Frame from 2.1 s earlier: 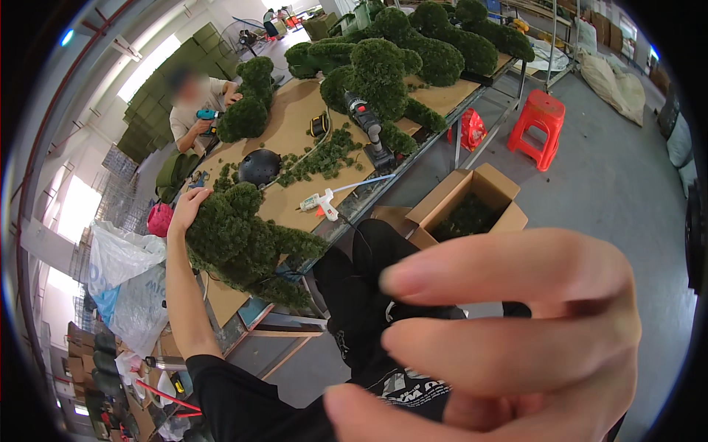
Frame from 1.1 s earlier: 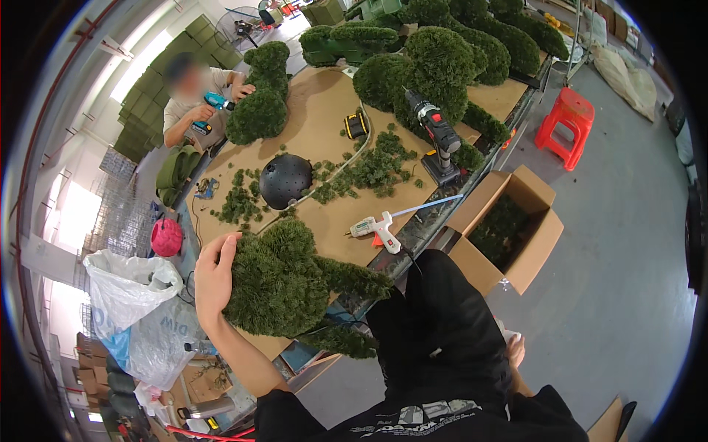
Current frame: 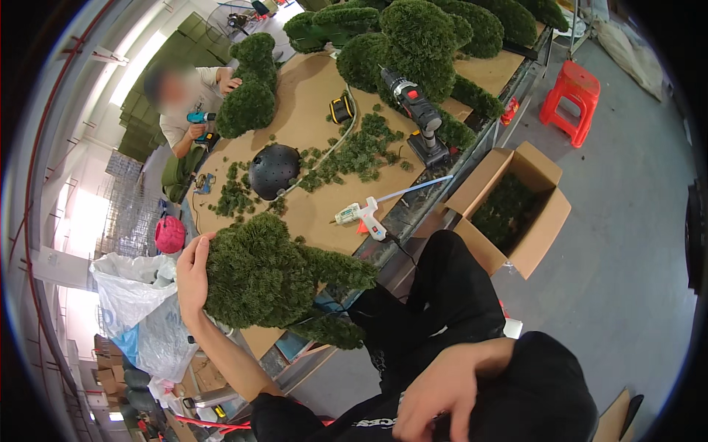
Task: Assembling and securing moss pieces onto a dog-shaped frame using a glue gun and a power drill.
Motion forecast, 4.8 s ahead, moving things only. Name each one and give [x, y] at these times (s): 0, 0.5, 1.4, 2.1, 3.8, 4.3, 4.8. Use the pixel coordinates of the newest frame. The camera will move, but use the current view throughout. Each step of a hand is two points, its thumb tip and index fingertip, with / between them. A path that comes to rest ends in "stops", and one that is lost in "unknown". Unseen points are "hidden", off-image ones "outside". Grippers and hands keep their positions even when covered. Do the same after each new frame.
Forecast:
right hand: [467, 441]/[434, 435] outside outside outside unknown

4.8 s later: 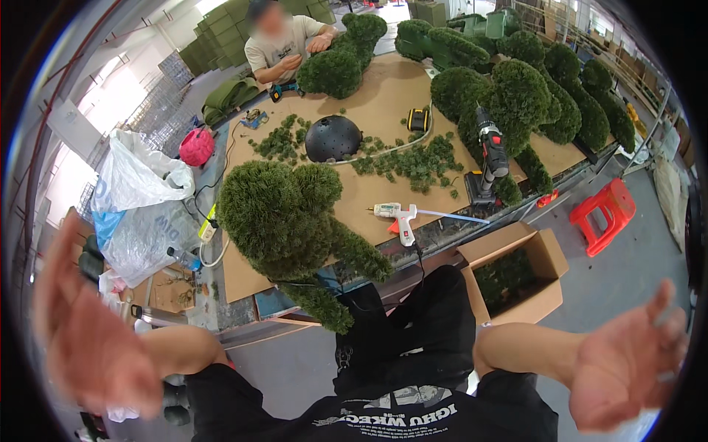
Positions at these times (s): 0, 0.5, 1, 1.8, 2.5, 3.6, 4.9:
green moss-covered animal figure: [285, 223] [285, 223] [324, 214] [324, 211] [321, 219] [321, 221] [314, 218]
white hot glue gun: [400, 217] [400, 217] [400, 217] [400, 217] [400, 217] [418, 226] [322, 260]
left hand: [138, 335]/[82, 252] [246, 211]/[245, 183] [275, 216]/[276, 194] [275, 225]/[281, 220] [276, 221]/[277, 216] [273, 232]/[278, 219] [274, 236]/[281, 220]

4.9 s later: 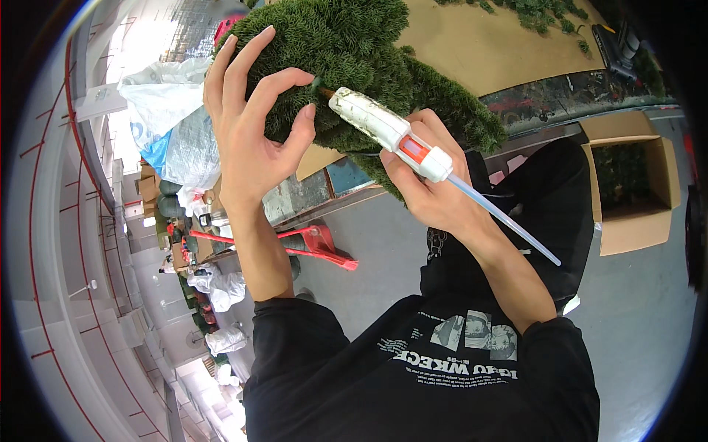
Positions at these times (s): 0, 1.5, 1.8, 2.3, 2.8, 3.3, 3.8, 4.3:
white hot glue gun: [389, 130] [388, 131] [388, 130] [387, 135] [549, 68] [518, 66] stops
left hand: [305, 106]/[306, 81] [303, 107]/[306, 81] [304, 107]/[306, 82] [305, 107]/[308, 82] [299, 107]/[302, 82] [293, 109]/[295, 86] [301, 122]/[303, 98] [303, 114]/[305, 90]
right hand: [387, 159]/[388, 146] [384, 160]/[384, 147] [385, 160]/[385, 146] [389, 167]/[391, 153] [533, 79]/[525, 86] [504, 30]/[512, 32] [485, 11]/[481, 6] [454, 5]/[446, 4]

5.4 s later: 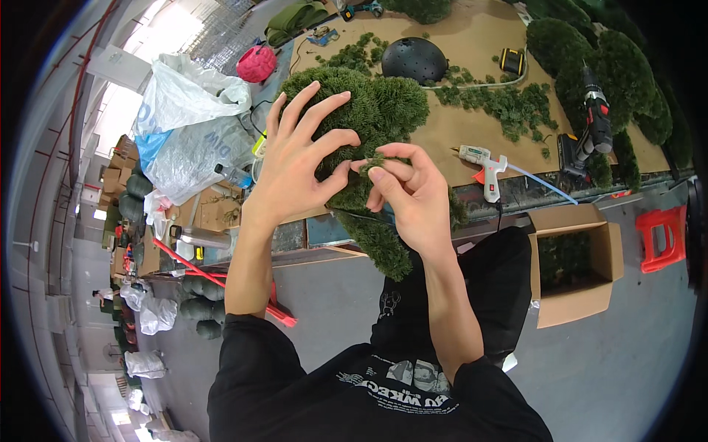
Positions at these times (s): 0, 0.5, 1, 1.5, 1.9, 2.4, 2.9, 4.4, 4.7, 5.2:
green moss-covered animal figure: [365, 122] [359, 130] [343, 132] [357, 131] [363, 129] [362, 130] [362, 129] [354, 130] [350, 129] [348, 131]
small moss sprig: [373, 164] [364, 159] [396, 146] [396, 150] [371, 154] [365, 149] [361, 148] [364, 148] [360, 146] [354, 145]
left hand: [343, 162]/[351, 143] [338, 161]/[347, 142] [360, 160]/[361, 144] [358, 161]/[366, 142] [342, 157]/[358, 138] [339, 157]/[353, 140] [338, 157]/[351, 137] [353, 147]/[349, 136] [346, 147]/[349, 136] [340, 149]/[347, 136]
right hand: [377, 167]/[381, 149] [371, 155]/[371, 151] [402, 149]/[400, 143] [403, 151]/[402, 140] [376, 157]/[378, 150] [370, 157]/[371, 152] [369, 154]/[369, 149] [372, 156]/[374, 147] [369, 156]/[372, 149] [359, 155]/[369, 152]

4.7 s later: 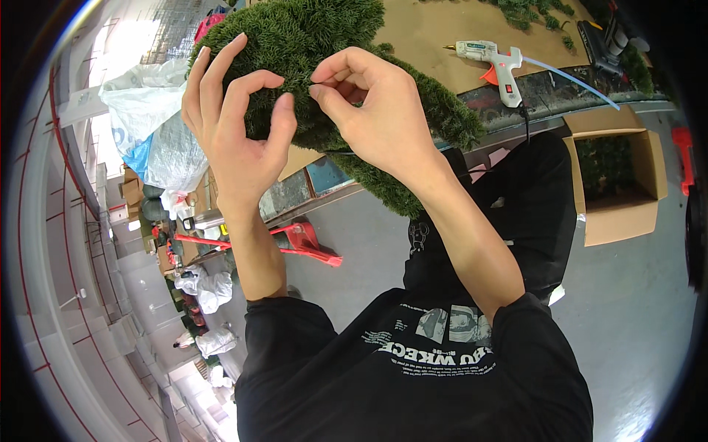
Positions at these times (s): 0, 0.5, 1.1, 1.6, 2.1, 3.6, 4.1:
green moss-covered animal figure: [304, 64] [303, 67] [306, 60] [302, 78] [308, 82] stops
small moss sprig: [303, 85] [293, 87] [289, 91] hidden hidden hidden hidden
left hand: [285, 94]/[278, 82] [278, 99]/[276, 82] [275, 99]/[273, 81] [208, 39]/[232, 18] [198, 168]/[213, 160] unknown
right hand: [318, 92]/[321, 82] [303, 97]/[318, 87] [302, 97]/[324, 83] [309, 96]/[346, 74] [317, 216]/[334, 207] unknown

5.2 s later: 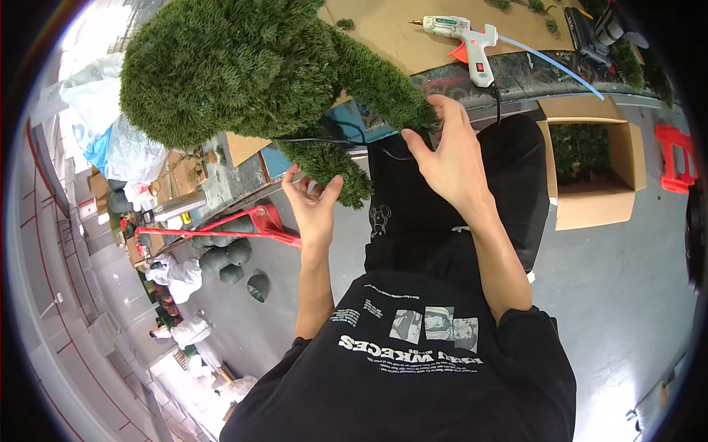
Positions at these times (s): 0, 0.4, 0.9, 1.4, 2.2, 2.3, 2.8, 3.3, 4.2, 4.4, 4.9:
green moss-covered animal figure: [249, 75] [245, 72] [242, 72] [242, 72] [242, 72] [242, 72] [242, 72] [242, 72] [242, 72] [242, 72] [256, 62]
black power cord: [337, 141] [337, 141] [337, 141] [362, 144] [349, 229] [359, 237] [355, 225] [354, 221] [344, 218] stops
left hand: [338, 178]/[297, 163] [325, 179]/[293, 164] [301, 182]/[284, 172] [344, 165]/[337, 141] [346, 244]/[341, 238] [354, 250]/[351, 243] [350, 235]/[346, 230] [321, 231]/[317, 229] [304, 178]/[294, 165] [302, 160]/[287, 153] [267, 120]/[270, 114]
right hand: [412, 130]/[435, 99] [404, 116]/[426, 79] [341, 72]/[334, 87] [415, 228]/[417, 217] [403, 183]/[408, 189] [402, 187]/[412, 199] [375, 227]/[369, 216] [370, 226]/[366, 221] [434, 131]/[436, 119] [412, 103]/[425, 75] [378, 100]/[411, 72]

